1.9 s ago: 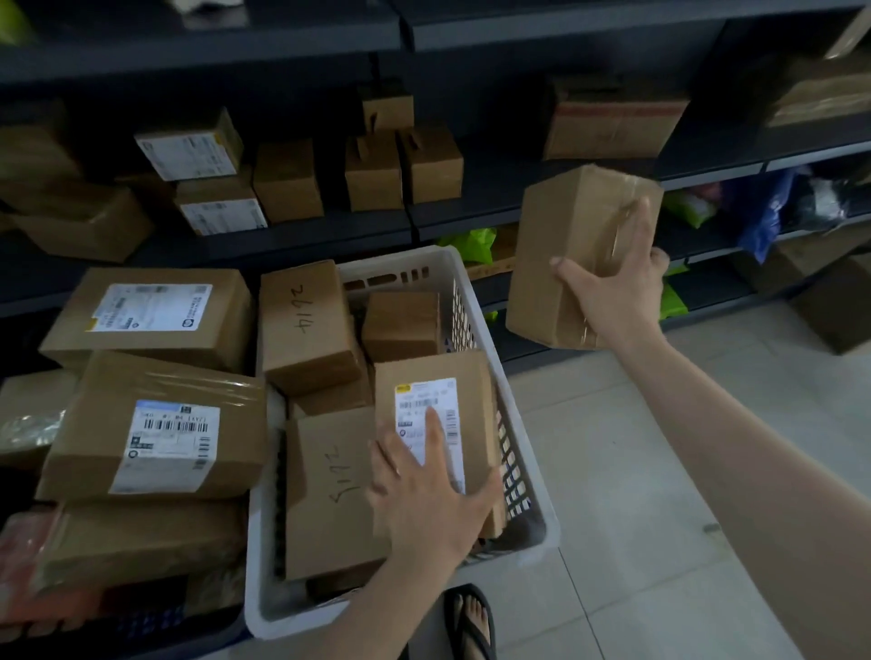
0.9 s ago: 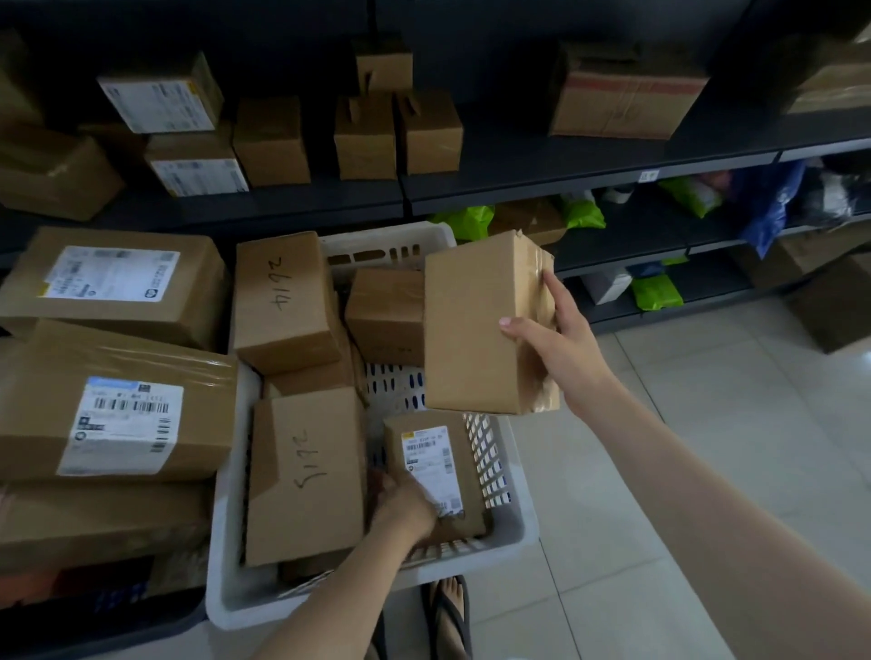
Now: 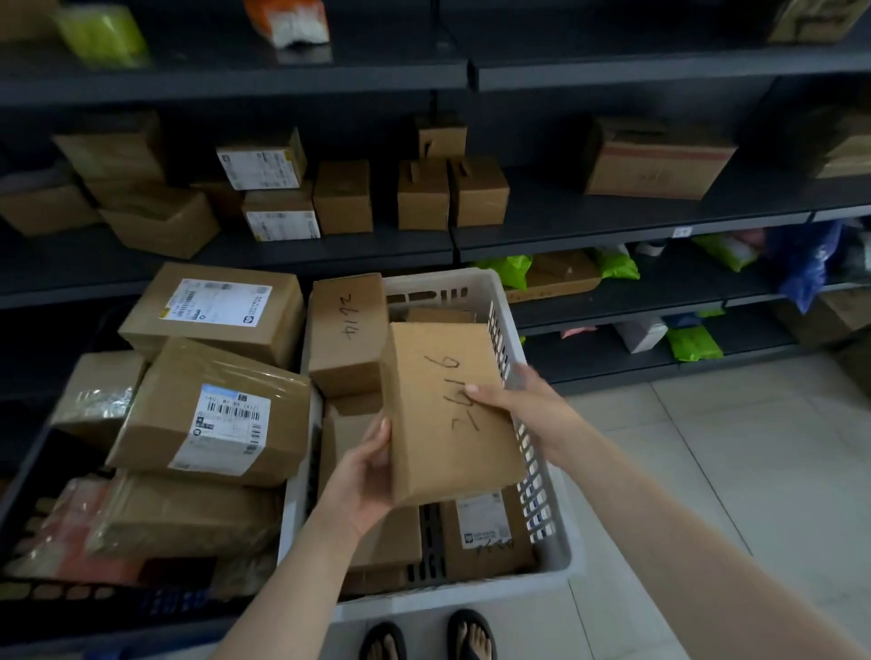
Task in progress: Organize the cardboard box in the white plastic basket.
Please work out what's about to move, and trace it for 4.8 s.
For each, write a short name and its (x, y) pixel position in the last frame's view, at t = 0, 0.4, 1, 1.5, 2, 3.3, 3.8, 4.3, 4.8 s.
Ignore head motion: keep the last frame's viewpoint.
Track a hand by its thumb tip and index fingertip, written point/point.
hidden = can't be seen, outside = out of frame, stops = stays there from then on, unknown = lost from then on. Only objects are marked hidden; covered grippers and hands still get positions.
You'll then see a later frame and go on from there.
cardboard box marked 2616: (449, 411) (483, 470) (491, 494) (495, 501) stops
cardboard box marked 2615: (361, 483) (361, 483) (361, 483) (375, 476) (440, 391) (492, 374) (377, 486) (364, 507) (360, 508)
small plain cardboard box with taped seam: hidden hidden hidden (318, 547) (318, 547) (378, 504) hidden hidden hidden
left hand: (398, 422)/(412, 403) (452, 463)/(461, 447) (454, 505)/(476, 500) (381, 493)/(350, 463) (344, 430)/(356, 404) (385, 547)/(382, 491) (295, 481)/(307, 467) (379, 527)/(355, 474) (384, 468)/(377, 450)
right hand: (461, 390)/(487, 372) (496, 438)/(492, 414) (487, 520)/(486, 514) (382, 480)/(395, 475) (489, 396)/(479, 398) (548, 400)/(537, 397) (411, 485)/(412, 445) (418, 500)/(401, 494) (412, 461)/(403, 438)

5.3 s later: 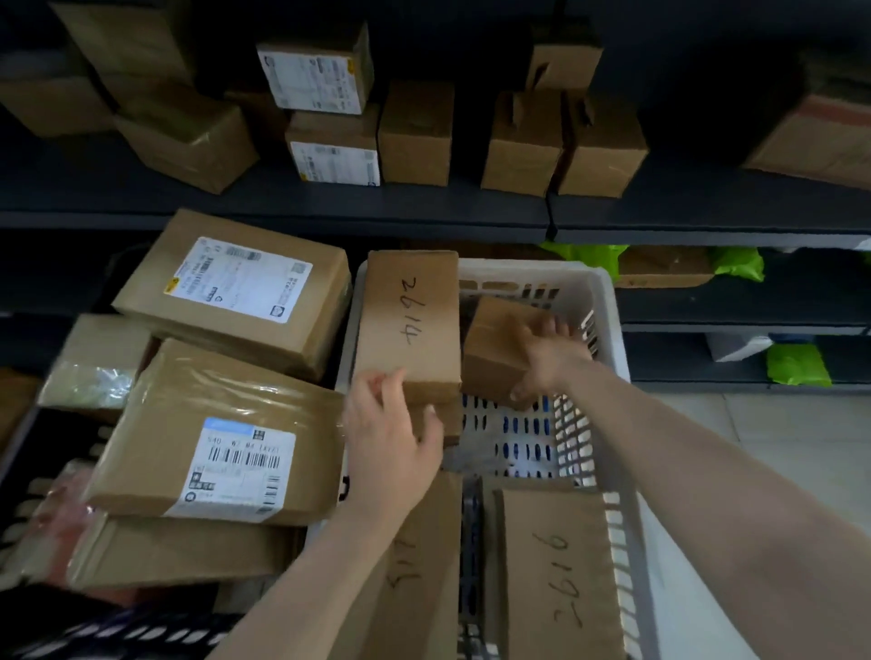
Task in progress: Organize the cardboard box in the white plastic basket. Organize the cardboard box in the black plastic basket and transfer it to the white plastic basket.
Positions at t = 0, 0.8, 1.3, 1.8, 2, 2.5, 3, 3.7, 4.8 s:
cardboard box marked 2614: (410, 324) (418, 330) (548, 366) (534, 365) (548, 354) (547, 359) (534, 360) stops
small dark brown cardboard box: (506, 350) (529, 380) (510, 380) (492, 380) (485, 380) stops
cardboard box marked 2618: (438, 419) (438, 419) (438, 419) (416, 371) (414, 356) (416, 354) (416, 362) stops
taped cardboard box with blue and white label: (218, 435) (218, 435) (218, 435) (218, 435) (218, 435) (218, 435) (218, 435) (218, 435) outside
wide plain cardboard box with taped sides: (177, 551) (177, 551) (177, 551) (177, 551) (177, 551) (177, 551) (177, 551) (177, 551) (171, 504)
left hand: (429, 404)/(402, 373) (463, 357)/(396, 302) (564, 380)/(515, 331) (465, 419)/(439, 362) (457, 406)/(434, 354) (456, 408)/(434, 356) (454, 456)/(447, 401) (418, 481)/(416, 429) outside
right hand: (512, 395)/(514, 312) (542, 355)/(520, 340) (563, 305)/(567, 295) (487, 401)/(482, 344) (492, 375)/(497, 327) (492, 456)/(468, 408) (492, 470)/(479, 451) (469, 440)/(466, 445) (141, 503)/(272, 494)

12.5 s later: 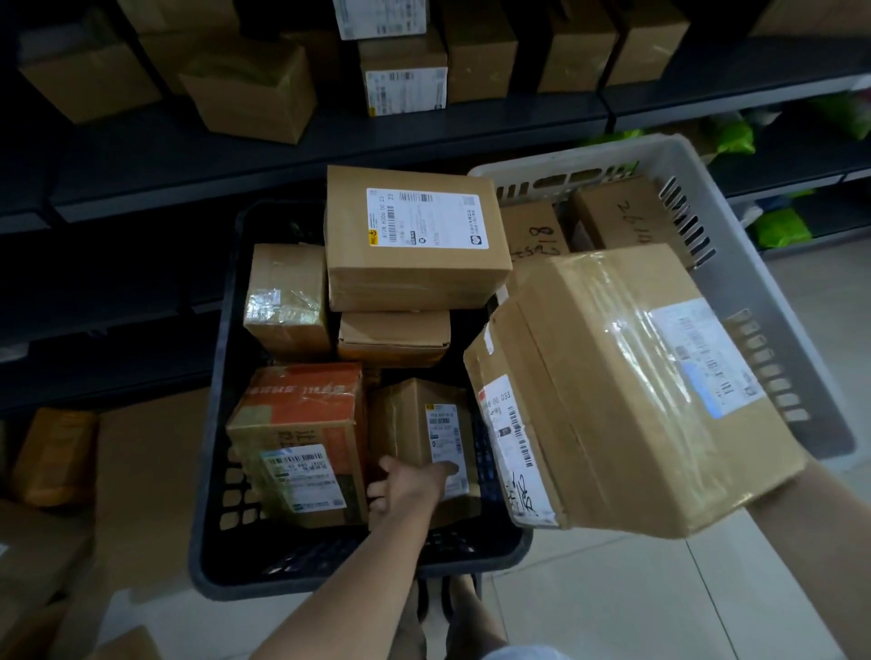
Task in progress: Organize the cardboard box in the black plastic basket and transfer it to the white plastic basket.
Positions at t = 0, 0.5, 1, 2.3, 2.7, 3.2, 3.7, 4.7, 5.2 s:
wide plain cardboard box with taped sides: hidden hidden (414, 450) (432, 445) (428, 453) (578, 395) (699, 324) (642, 356) (600, 375)
creased cardboard box with clear tape and label: (425, 446) hidden hidden (214, 243) (212, 247) (319, 272) (451, 466) (441, 455) (448, 479)

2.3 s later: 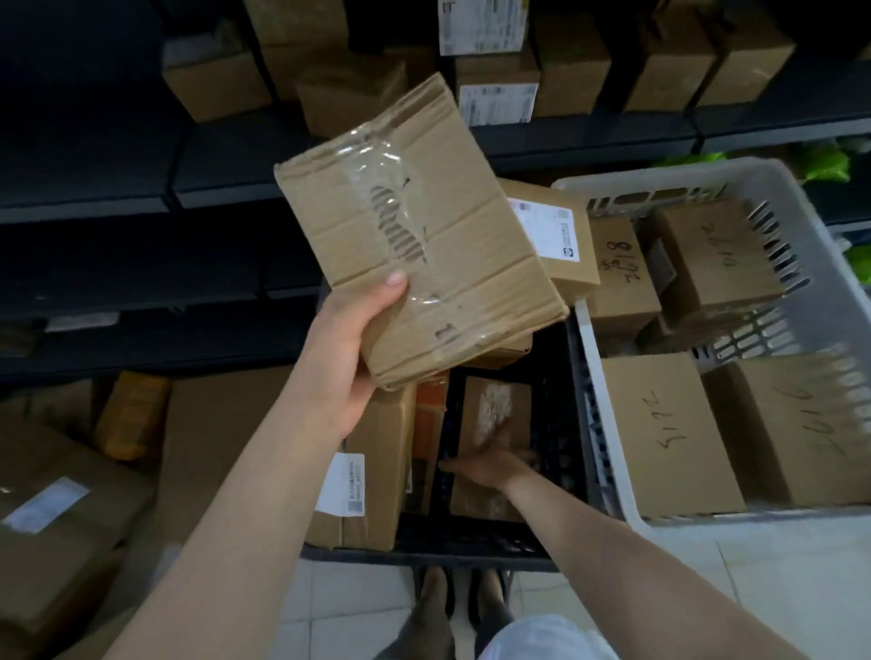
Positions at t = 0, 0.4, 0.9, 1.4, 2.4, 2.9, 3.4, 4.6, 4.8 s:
taped cardboard box with blue and white label: (365, 476) (365, 476) (365, 476) (365, 476) (365, 476) (365, 476) (463, 470) (508, 469) (508, 469)
wide plain cardboard box with taped sides: (493, 446) (492, 454) (666, 408) (792, 350) (727, 379) (683, 393) (645, 338) (591, 320) (484, 344)
creased cardboard box with clear tape and label: (419, 234) (408, 237) (529, 264) (547, 462) (510, 455) (545, 473) (545, 473) hidden hidden
left hand: (403, 280)/(409, 259) (394, 290)/(400, 268) (484, 302)/(458, 267) (511, 445)/(439, 386) (479, 463)/(470, 448) (508, 452)/(507, 404) (461, 436)/(357, 359) (521, 340)/(492, 311) (467, 355)/(468, 343)
right hand: (428, 462)/(508, 422) (458, 447)/(508, 405) (704, 404)/(690, 340) (857, 379)/outside (801, 419)/(811, 343) (759, 440)/(751, 360) (712, 367)/(714, 309) (682, 367)/(662, 294) (587, 349)/(548, 313)

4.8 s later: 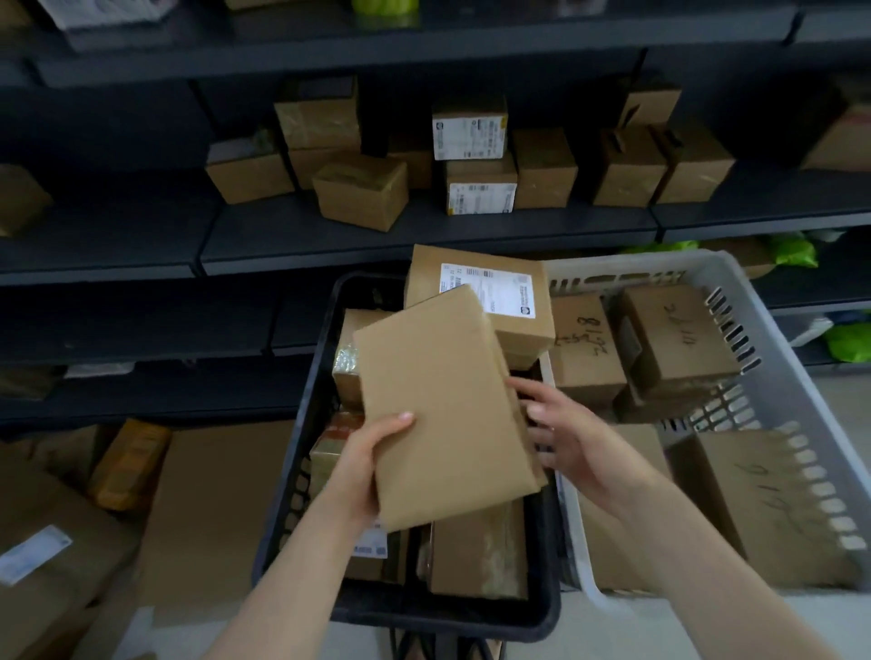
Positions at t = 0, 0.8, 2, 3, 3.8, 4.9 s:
wide plain cardboard box with taped sides: (446, 408) (367, 327) (720, 442) stops
large cardboard box with white and yellow label: (487, 297) (482, 317) (614, 493) (614, 493) (614, 493) hidden
cardboard box with yellow tape: (457, 398) (457, 398) (482, 358) (482, 359) (473, 355) (460, 271)
left hand: (423, 418)/(431, 407) (317, 342)/(353, 322) (509, 379)/(461, 356) (461, 351)/(452, 375) (385, 351)/(331, 315) (416, 428)/(422, 428)
right hand: (518, 417)/(499, 384) (497, 342)/(524, 342) outside (646, 338)/(654, 314) (465, 360)/(474, 402) (500, 275)/(496, 311)

